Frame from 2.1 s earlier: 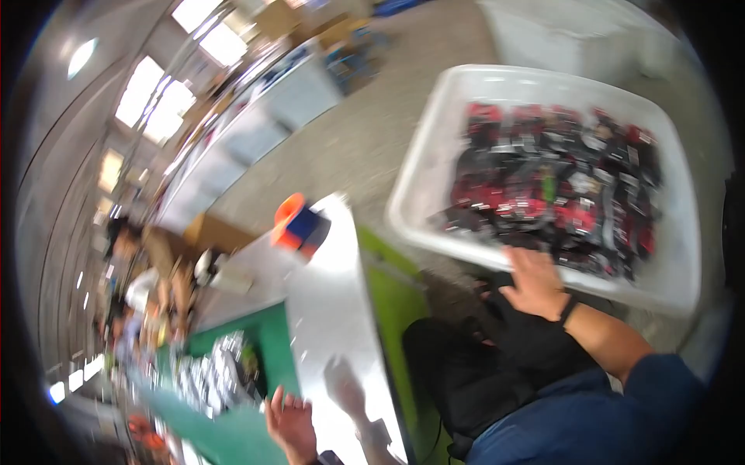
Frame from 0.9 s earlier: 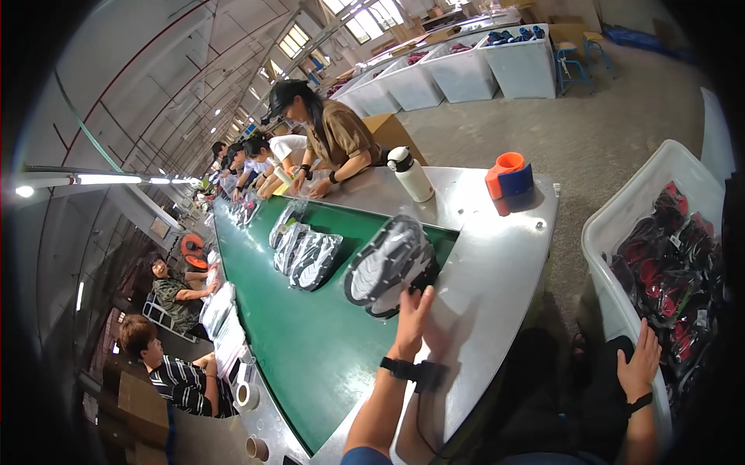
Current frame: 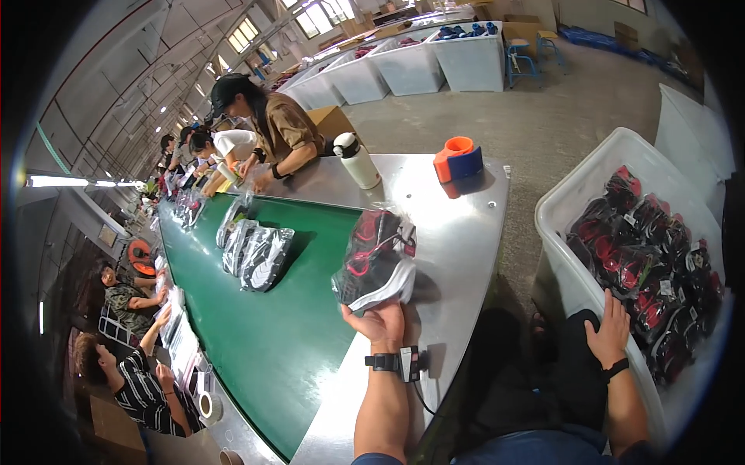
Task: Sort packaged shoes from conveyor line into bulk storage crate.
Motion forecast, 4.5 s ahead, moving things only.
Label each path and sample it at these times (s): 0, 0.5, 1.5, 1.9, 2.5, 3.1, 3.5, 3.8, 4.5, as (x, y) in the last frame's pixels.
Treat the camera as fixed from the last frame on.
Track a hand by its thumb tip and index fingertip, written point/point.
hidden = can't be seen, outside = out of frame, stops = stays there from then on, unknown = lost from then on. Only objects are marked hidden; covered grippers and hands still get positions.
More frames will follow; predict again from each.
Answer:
bagged black and red shoes: (376, 262) (454, 279) (532, 384) (574, 374) (692, 353) (698, 345) stops
bagged black and red shoes: (267, 258) (267, 258) (267, 258) (267, 258) (267, 258) (267, 258) (267, 258) (267, 258) (296, 270)
left hand: (338, 305)/(356, 278) (397, 287)/(427, 273) (493, 370)/(512, 354) (513, 340)/(527, 323) (495, 317)/(508, 306) (488, 325)/(496, 301) (499, 318)/(506, 302) (507, 320)/(508, 293) (299, 277)/(278, 271)
right hand: (592, 325)/(612, 288) (589, 322)/(610, 288) (564, 390)/(577, 343) (614, 349)/(619, 339) (684, 394)/(677, 403) (674, 371)/(688, 351) (676, 363)/(689, 347) (654, 335)/(661, 311) (577, 303)/(591, 264)

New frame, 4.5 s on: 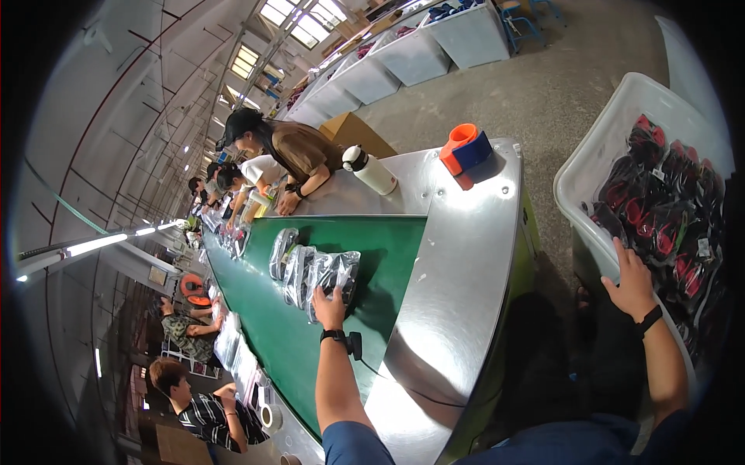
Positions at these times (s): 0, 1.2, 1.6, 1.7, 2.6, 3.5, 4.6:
bagged black and red shoes: (334, 282) (415, 288) (488, 330) (499, 342) (722, 284) (724, 282) hidden
left hand: (338, 288)/(319, 285) (386, 320)/(406, 304) (443, 345)/(470, 336) (447, 349)/(473, 343) (486, 337)/(514, 331) (485, 338)/(513, 328) (411, 303)/(424, 283)
right hand: (610, 281)/(620, 237) (611, 277)/(622, 239) (621, 256)/(617, 246) (612, 259)/(602, 252) unknown

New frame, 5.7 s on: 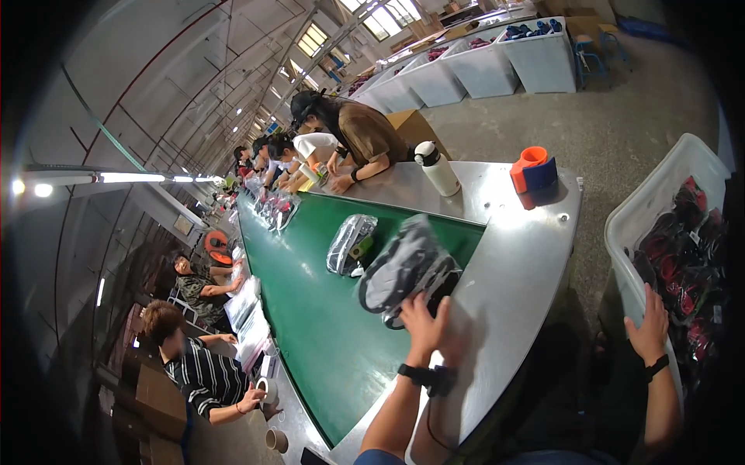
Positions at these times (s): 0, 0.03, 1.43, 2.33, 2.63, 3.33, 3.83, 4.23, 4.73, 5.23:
bagged black and red shoes: (407, 270) (412, 274) (490, 326) (598, 407) (670, 354) (717, 319) hidden hidden hidden hidden
left hand: (435, 300)/(416, 293) (442, 302)/(429, 297) (434, 323)/(463, 302) (524, 359)/(552, 350) (505, 331)/(530, 326) (502, 330)/(526, 324) (505, 332)/(527, 325) (513, 329)/(529, 325) (515, 328)/(538, 323) (427, 272)/(436, 272)
right hand: (633, 322)/(651, 284) (634, 322)/(651, 283) (629, 320)/(648, 284) (582, 400)/(590, 363) (684, 334)/(685, 332) (700, 344)/(702, 343) (692, 338)/(697, 334) (632, 329)/(651, 298) (643, 322)/(656, 296) (643, 326)/(658, 298)

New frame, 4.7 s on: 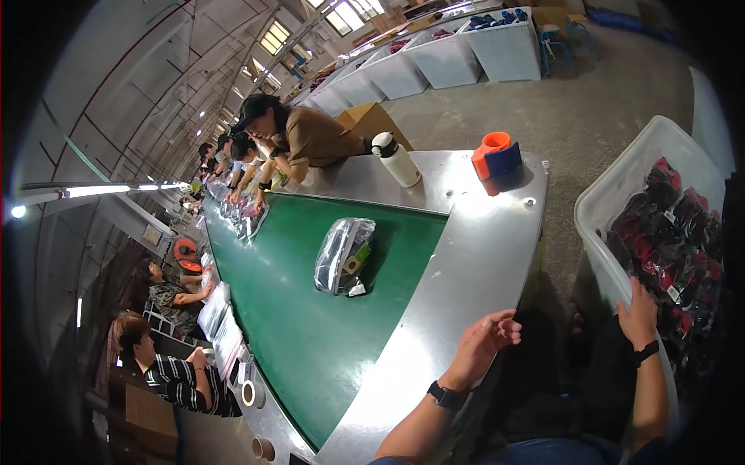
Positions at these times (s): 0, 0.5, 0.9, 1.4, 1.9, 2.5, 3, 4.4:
bagged black and red shoes: (345, 256) (345, 256) (361, 252) (376, 256) (415, 273) (412, 258) (485, 273) (676, 252)
left hand: (489, 318)/(513, 310) (394, 264)/(404, 263) (357, 252)/(349, 255) (403, 267)/(375, 259) (408, 288)/(427, 277) (390, 290)/(407, 269) (428, 281)/(449, 267) (480, 280)/(505, 277)
right hand: (624, 304)/(636, 277) (625, 307)/(638, 279) (623, 309)/(638, 280) (623, 309)/(638, 278) (623, 309)/(637, 278) (622, 307)/(637, 279) (625, 302)/(636, 281) (673, 296)/(670, 302)

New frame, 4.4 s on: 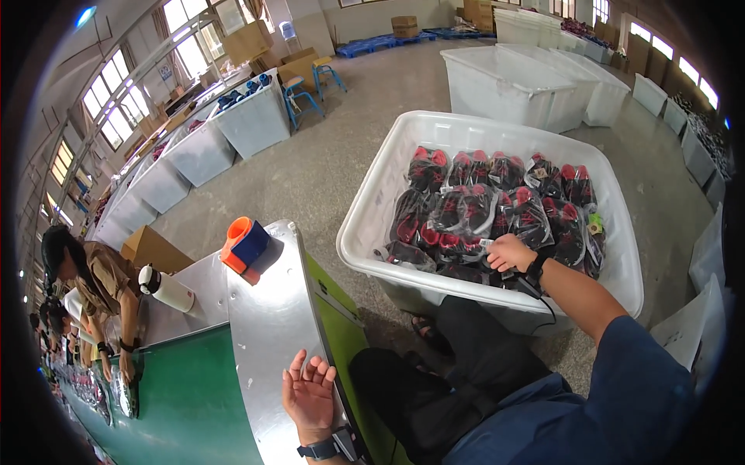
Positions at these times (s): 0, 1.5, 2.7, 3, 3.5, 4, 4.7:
left hand: (282, 370)/(303, 352) (305, 354)/(318, 336) stops
right hand: (487, 247)/(488, 252) (426, 278)/(406, 251) stops

